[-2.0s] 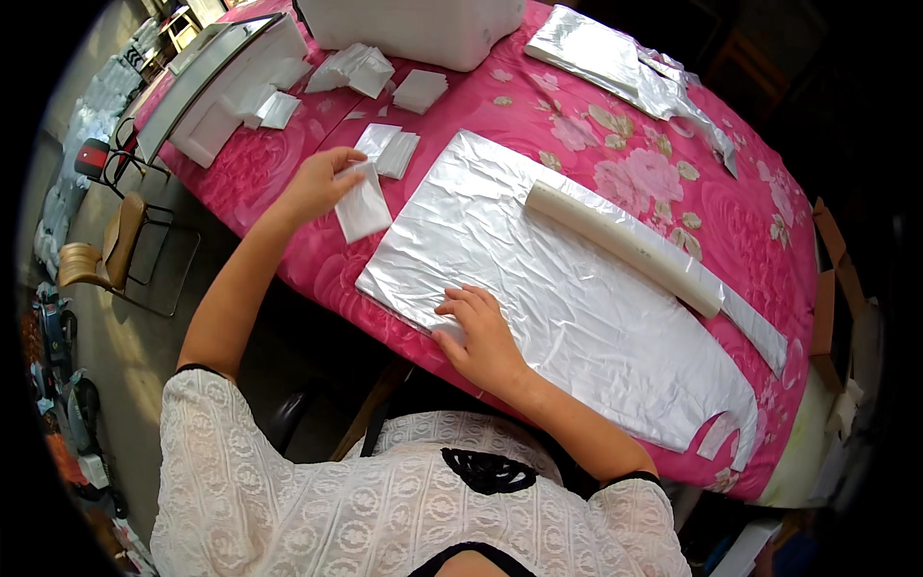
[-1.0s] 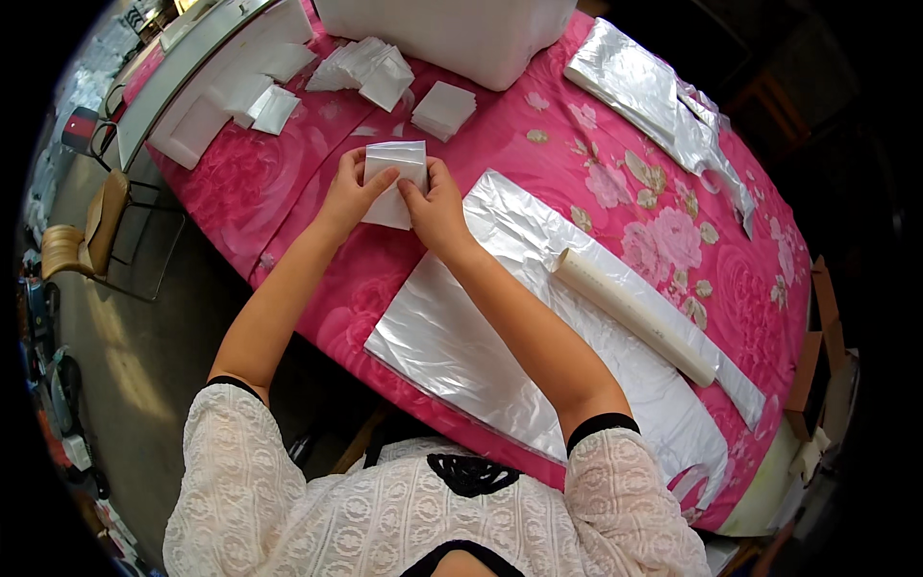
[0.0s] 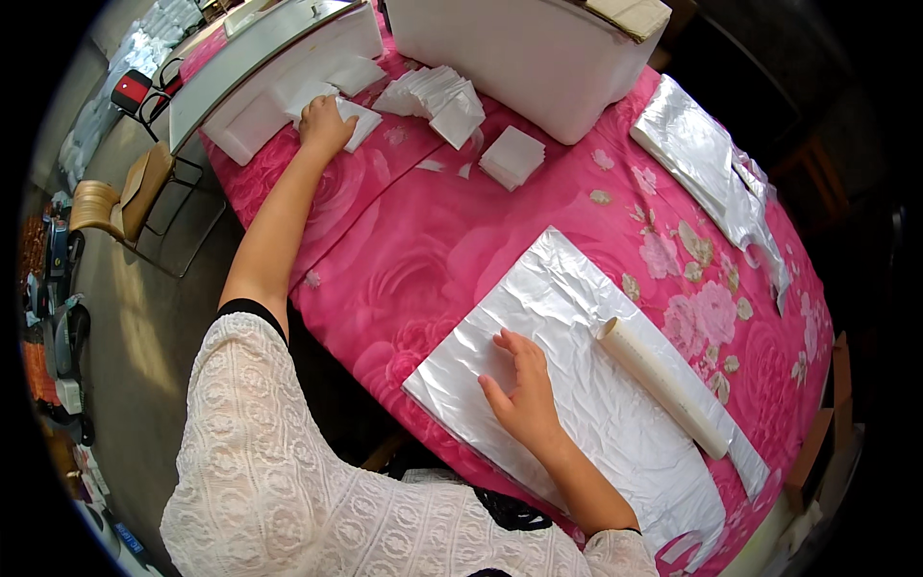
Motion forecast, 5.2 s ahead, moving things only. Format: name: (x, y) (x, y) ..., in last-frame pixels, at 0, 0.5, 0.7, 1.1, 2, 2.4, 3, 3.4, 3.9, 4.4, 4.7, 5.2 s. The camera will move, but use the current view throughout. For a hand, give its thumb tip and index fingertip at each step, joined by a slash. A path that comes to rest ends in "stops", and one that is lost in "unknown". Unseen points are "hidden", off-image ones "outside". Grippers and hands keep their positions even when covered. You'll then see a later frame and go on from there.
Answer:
white plastic tube: (669, 387) (669, 384) (657, 406) (614, 470) (627, 492) (633, 503) (636, 509) (636, 509) (636, 509) (634, 512) (637, 514) (650, 522)
thin white plastic apron: (591, 404) (591, 404) (591, 404) (591, 404) (591, 404) (618, 432) (619, 446) (626, 461) (606, 430) (607, 440) (607, 440) (598, 413)
left hand: (357, 122)/(339, 98) (488, 360)/(514, 337) (548, 440)/(586, 410) (598, 492)/(639, 452) (598, 522)/(642, 493) (614, 529)/(648, 508) (633, 518)/(626, 514) (628, 510)/(627, 500) (573, 432)/(577, 423) (581, 393)/(609, 388) (616, 475)/(652, 451) (612, 477)/(645, 449)
right hand: (486, 380)/(506, 329) (670, 400)/(698, 373) (649, 437)/(677, 411) (618, 483)/(643, 462) (697, 505)/(714, 495) (702, 530)/(704, 535) (633, 530)/(644, 521) (711, 550)/(715, 545) (601, 549)/(605, 542) (562, 551)/(562, 545) (561, 551)/(559, 547) (688, 421)/(671, 421)

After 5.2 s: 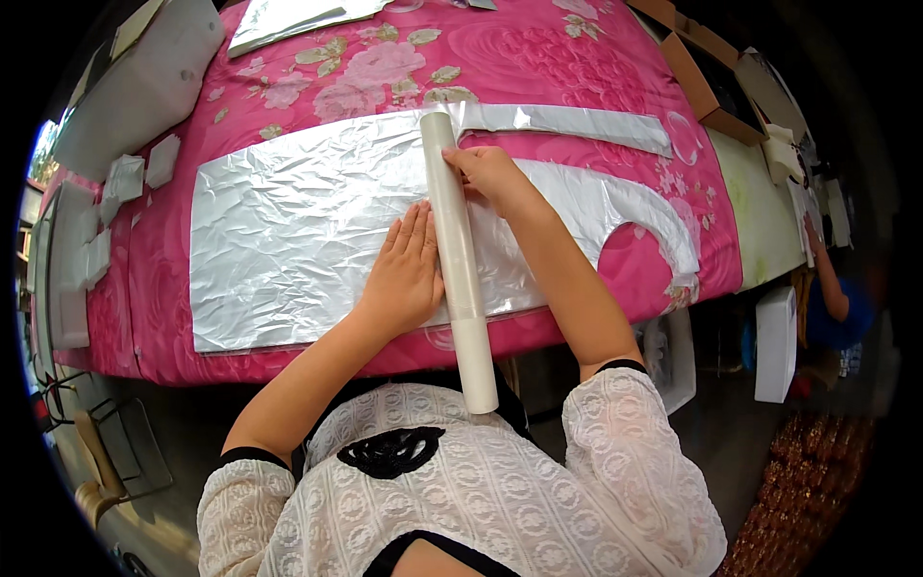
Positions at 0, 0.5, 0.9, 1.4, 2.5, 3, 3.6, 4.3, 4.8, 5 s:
white plastic tube: (457, 260) (457, 260) (457, 260) (457, 260) (269, 293) (203, 287) (211, 283) (288, 253) (309, 333) (308, 335)
thin white plastic apron: (339, 231) (338, 229) (341, 230) (340, 214) (271, 249) (215, 257) (233, 229) (299, 206) (317, 288) (316, 288)
left hand: (435, 265)/(431, 212) (435, 267)/(430, 214) (440, 267)/(434, 214) (441, 259)/(434, 212) (166, 315)/(173, 287) (236, 378)/(218, 361) (269, 384)/(274, 351) (302, 333)/(303, 308) (314, 400)/(318, 388) (316, 404)/(318, 388)
right hand: (444, 149)/(442, 169) (607, 52)/(596, 46) (677, 71)/(660, 64) (170, 238)/(180, 218) (239, 409)/(219, 386) (199, 312)/(183, 286) (182, 262)/(205, 222) (262, 298)/(283, 265) (355, 159)/(359, 157) (334, 192)/(344, 200)

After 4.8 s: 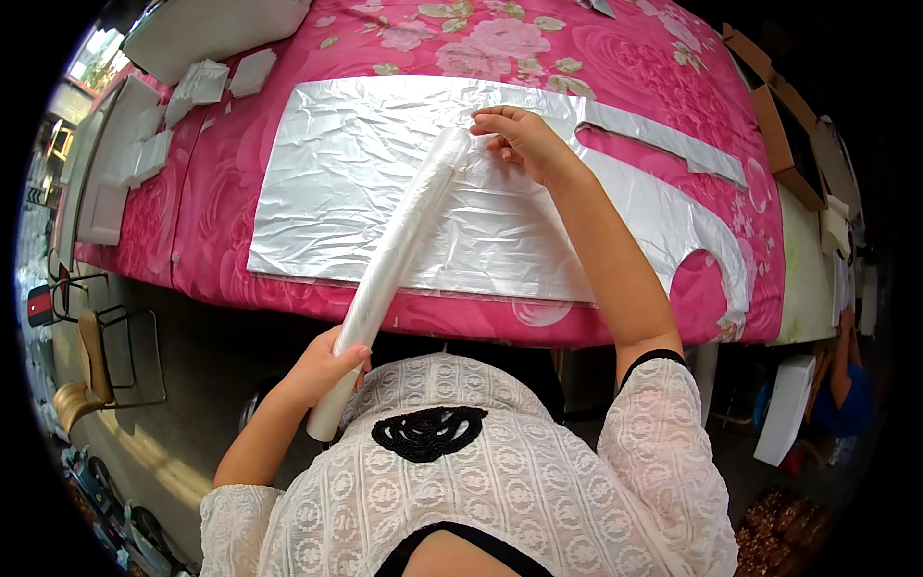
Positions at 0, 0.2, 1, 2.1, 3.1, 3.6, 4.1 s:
white plastic tube: (384, 277) (380, 279) (433, 325) (498, 190) (491, 109) stops
thin white plastic apron: (402, 234) (401, 233) (539, 178) (478, 207) (470, 219) (473, 231) (475, 179)
left hand: (370, 347)/(372, 336) (370, 351)/(372, 337) (341, 377)/(351, 341) (466, 341)/(485, 270) (452, 328)/(480, 303) (448, 307)/(474, 267) (448, 205)/(438, 177)
right hand: (475, 117)/(474, 118) (447, 143)/(452, 154) (610, 107)/(606, 111) (529, 211)/(522, 174) (518, 138)/(495, 110) (498, 266)/(477, 244) (494, 208)/(496, 220)

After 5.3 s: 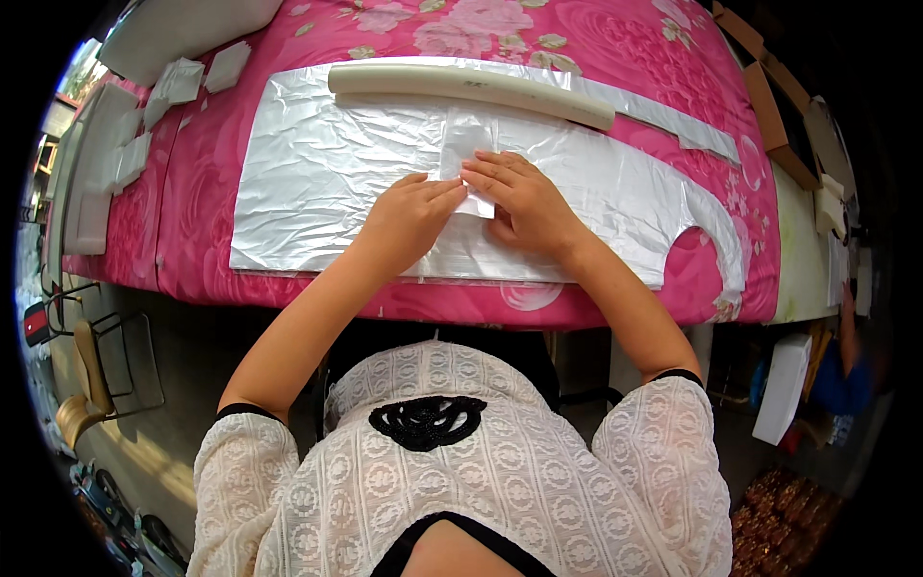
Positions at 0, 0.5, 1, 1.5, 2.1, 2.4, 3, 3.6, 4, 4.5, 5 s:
thin white plastic apron: (469, 166) (478, 210) (478, 199) (482, 201) (476, 205) (477, 204) (471, 212) (459, 187) (455, 183) (466, 189) (467, 175)
left hand: (442, 210)/(462, 186) (436, 257)/(471, 222) (457, 231)/(485, 170) (477, 199)/(490, 138) (447, 274)/(457, 256) (444, 271)/(453, 258) (445, 280)/(468, 240) (446, 209)/(425, 172) (441, 191)/(407, 153) (504, 230)/(460, 143) (478, 216)/(439, 144)
right hand: (496, 206)/(469, 181) (501, 235)/(484, 223) (490, 285)/(465, 239) (461, 322)/(447, 267) (508, 254)/(479, 228) (509, 251)/(479, 227) (493, 247)/(476, 232) (481, 186)/(488, 197) (477, 177)/(489, 192) (475, 187)/(494, 202) (496, 179)/(500, 157)

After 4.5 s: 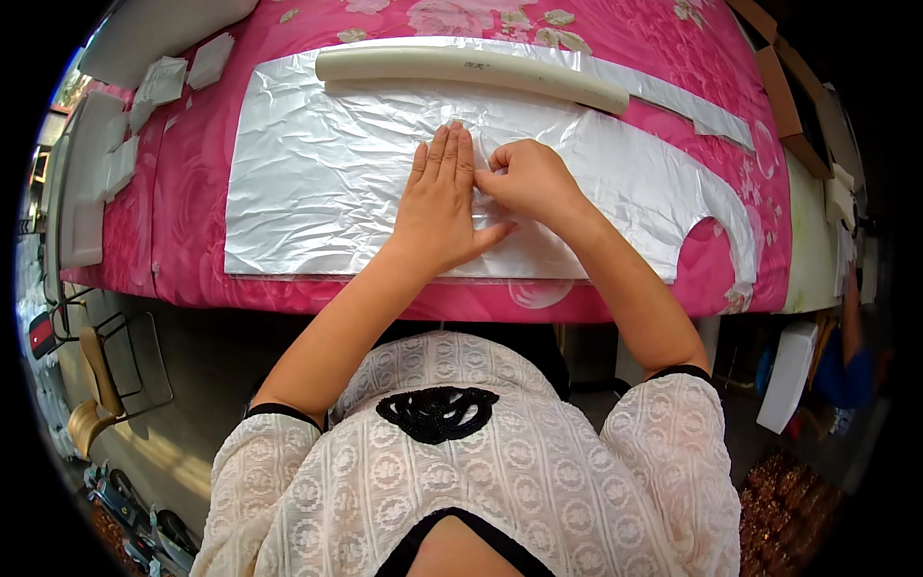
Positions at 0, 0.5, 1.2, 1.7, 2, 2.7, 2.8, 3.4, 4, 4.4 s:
white plastic tube: (476, 68) (476, 68) (476, 68) (476, 68) (476, 68) (508, 168) (530, 178) (570, 202) (566, 204) (561, 208)
thin white plastic apron: (469, 180) (469, 166) (339, 317) (193, 167) (178, 165) stops
thin white plastic apron: (480, 166) (480, 166) (480, 166) (480, 166) (480, 166) (480, 166) (480, 166) (509, 173) (416, 163) (426, 155)
left hand: (510, 222)/(461, 130) (482, 209)/(438, 134) (340, 317)/(335, 313) (191, 166)/(192, 155) (217, 145)/(197, 121) (534, 241)/(533, 165) (549, 254)/(554, 183) (590, 268)/(598, 213) (297, 180)/(300, 170) (442, 161)/(455, 114)
right hand: (479, 177)/(500, 192) (501, 168)/(505, 145) (346, 311)/(339, 292) (375, 296)/(367, 274) (430, 211)/(417, 173) (581, 212)/(586, 172) (648, 200)/(655, 170) (676, 228)/(690, 233) (580, 287)/(607, 273) (540, 325)/(565, 308)

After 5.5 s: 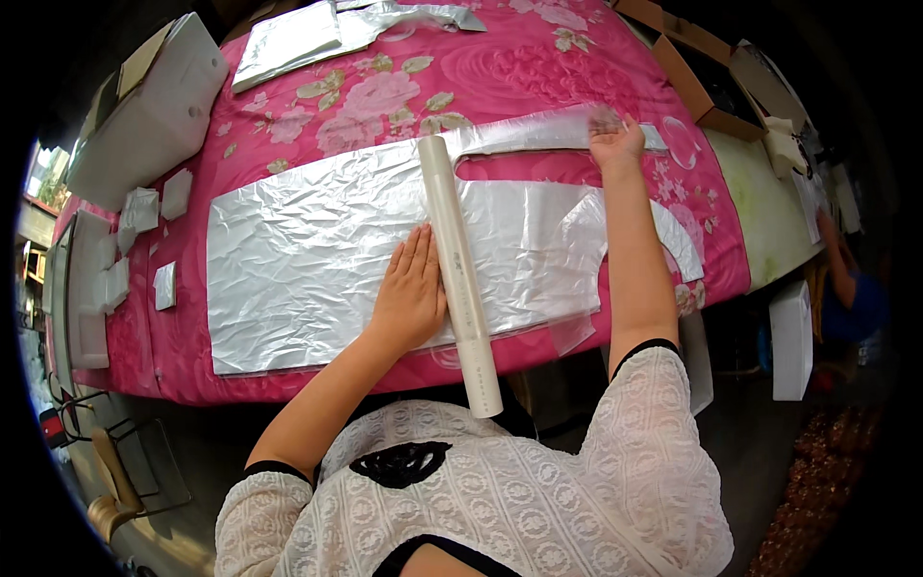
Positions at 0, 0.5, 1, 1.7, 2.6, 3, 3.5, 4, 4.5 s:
white plastic tube: (459, 276) (459, 276) (459, 276) (426, 283) (231, 301) (250, 314) (306, 305) (324, 301) (349, 352)
thin white plastic apron: (353, 260) (343, 258) (337, 254) (323, 269) (233, 276) (248, 267) (308, 262) (325, 249) (354, 310)
left hand: (437, 281)/(430, 234) (441, 281)/(432, 234) (447, 277)/(441, 230) (338, 284)/(324, 231) (268, 392)/(241, 372) (273, 412)/(290, 377) (315, 403)/(348, 375) (311, 362)/(345, 363) (336, 412)/(357, 417)
right hand: (624, 112)/(612, 107) (511, 80)/(499, 65) (221, 321)/(209, 297) (402, 324)/(384, 288) (216, 325)/(201, 294) (217, 273)/(234, 253) (273, 268)/(287, 247) (295, 303)/(312, 276) (383, 199)/(388, 207)

